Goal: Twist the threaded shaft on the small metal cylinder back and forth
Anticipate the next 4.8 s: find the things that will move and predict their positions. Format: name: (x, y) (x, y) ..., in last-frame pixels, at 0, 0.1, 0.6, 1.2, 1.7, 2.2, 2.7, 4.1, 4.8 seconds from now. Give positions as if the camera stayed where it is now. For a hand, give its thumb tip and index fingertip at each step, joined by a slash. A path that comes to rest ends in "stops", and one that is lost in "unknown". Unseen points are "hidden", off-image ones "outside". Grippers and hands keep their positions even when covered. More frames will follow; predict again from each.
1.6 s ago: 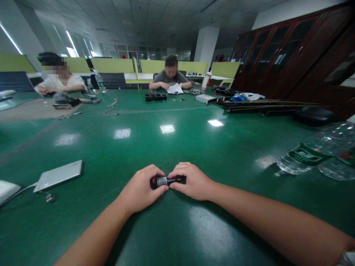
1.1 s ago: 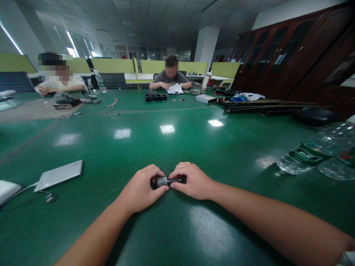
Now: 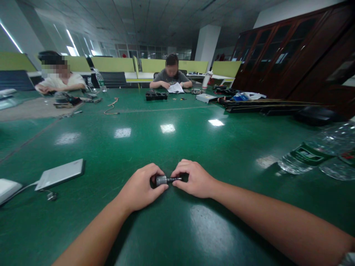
small metal cylinder with threaded shaft: (162, 180) (162, 180) (161, 179) (159, 176) (158, 176) (158, 175) (156, 174) (165, 181) (165, 180)
left hand: (166, 186)/(164, 180) (165, 185)/(163, 180) (164, 184)/(162, 179) (161, 181)/(161, 176) (161, 180)/(160, 176) (160, 179)/(160, 174) (160, 177)/(158, 174) (168, 186)/(166, 181) (167, 186)/(166, 182)
right hand: (174, 184)/(172, 181) (174, 183)/(172, 180) (175, 181)/(172, 178) (176, 179)/(174, 177) (176, 179)/(174, 176) (176, 178)/(174, 176) (179, 176)/(176, 175) (173, 184)/(169, 181) (174, 184)/(171, 181)

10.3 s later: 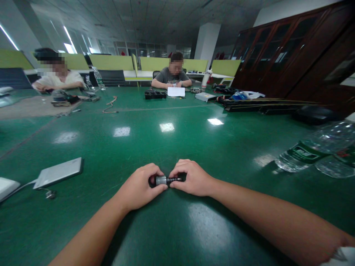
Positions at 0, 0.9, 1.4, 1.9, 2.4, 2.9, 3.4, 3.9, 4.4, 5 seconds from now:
small metal cylinder with threaded shaft: (161, 180) (161, 180) (160, 179) (157, 177) (155, 176) (153, 174) (154, 176) (160, 180) stops
left hand: (165, 186)/(163, 181) (164, 186)/(163, 181) (163, 184)/(162, 178) (160, 182)/(160, 177) (158, 181)/(158, 177) (157, 178)/(155, 175) (158, 181)/(156, 176) (164, 187)/(164, 180) (165, 188)/(164, 182) (165, 188)/(163, 183)
right hand: (172, 185)/(170, 182) (173, 184)/(172, 181) (173, 182)/(172, 179) (174, 179)/(173, 178) (174, 179)/(173, 177) (177, 178)/(176, 177) (173, 177)/(172, 175) (170, 184)/(166, 180) (171, 187)/(167, 182) (172, 186)/(170, 183)

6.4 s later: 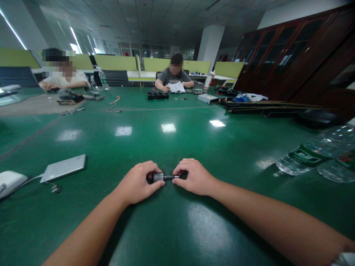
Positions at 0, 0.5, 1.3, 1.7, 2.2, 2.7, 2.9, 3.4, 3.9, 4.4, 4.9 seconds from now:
right hand: (174, 181)/(174, 178) (174, 179)/(174, 177) (177, 178)/(177, 178) (174, 177)/(172, 174) (170, 182)/(168, 176) (169, 182)/(167, 178) (170, 182)/(168, 178) (170, 182)/(168, 178) (172, 181)/(169, 178) stops

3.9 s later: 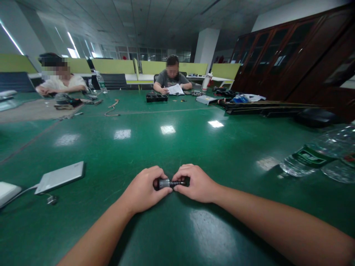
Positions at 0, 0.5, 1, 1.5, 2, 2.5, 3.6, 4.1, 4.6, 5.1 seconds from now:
left hand: (169, 189)/(166, 184) (170, 189)/(166, 185) (169, 190)/(165, 185) (166, 189)/(163, 184) (163, 186)/(159, 183) (167, 191)/(163, 183) (169, 191)/(167, 185) (168, 191)/(166, 185) stops
right hand: (175, 188)/(173, 184) (176, 188)/(174, 185) (177, 188)/(175, 185) (178, 186)/(177, 184) (180, 181)/(179, 178) (175, 183)/(173, 177) (175, 190)/(173, 186) (175, 190)/(174, 186) stops

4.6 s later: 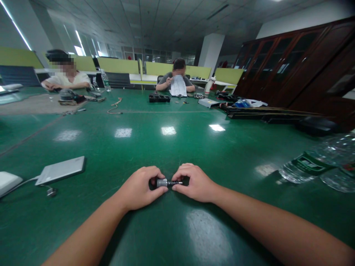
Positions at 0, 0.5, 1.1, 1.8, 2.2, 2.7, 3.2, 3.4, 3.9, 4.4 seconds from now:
small metal cylinder with threaded shaft: (163, 183) (161, 182) (159, 180) (157, 177) (158, 180) (163, 183) (164, 185) (164, 185) (163, 186) (162, 183)
left hand: (165, 189)/(164, 183) (164, 188)/(163, 183) (162, 185)/(161, 181) (160, 182)/(158, 179) (160, 186)/(159, 181) (167, 188)/(167, 183) (167, 192)/(165, 185) stops
right hand: (173, 188)/(172, 184) (174, 186)/(173, 183) (176, 185)/(175, 182) (179, 181)/(177, 179) (175, 181)/(173, 177) (172, 187)/(169, 183) (172, 191)/(169, 186) (173, 191)/(170, 187) (173, 190)/(171, 186) (174, 188)/(173, 184)

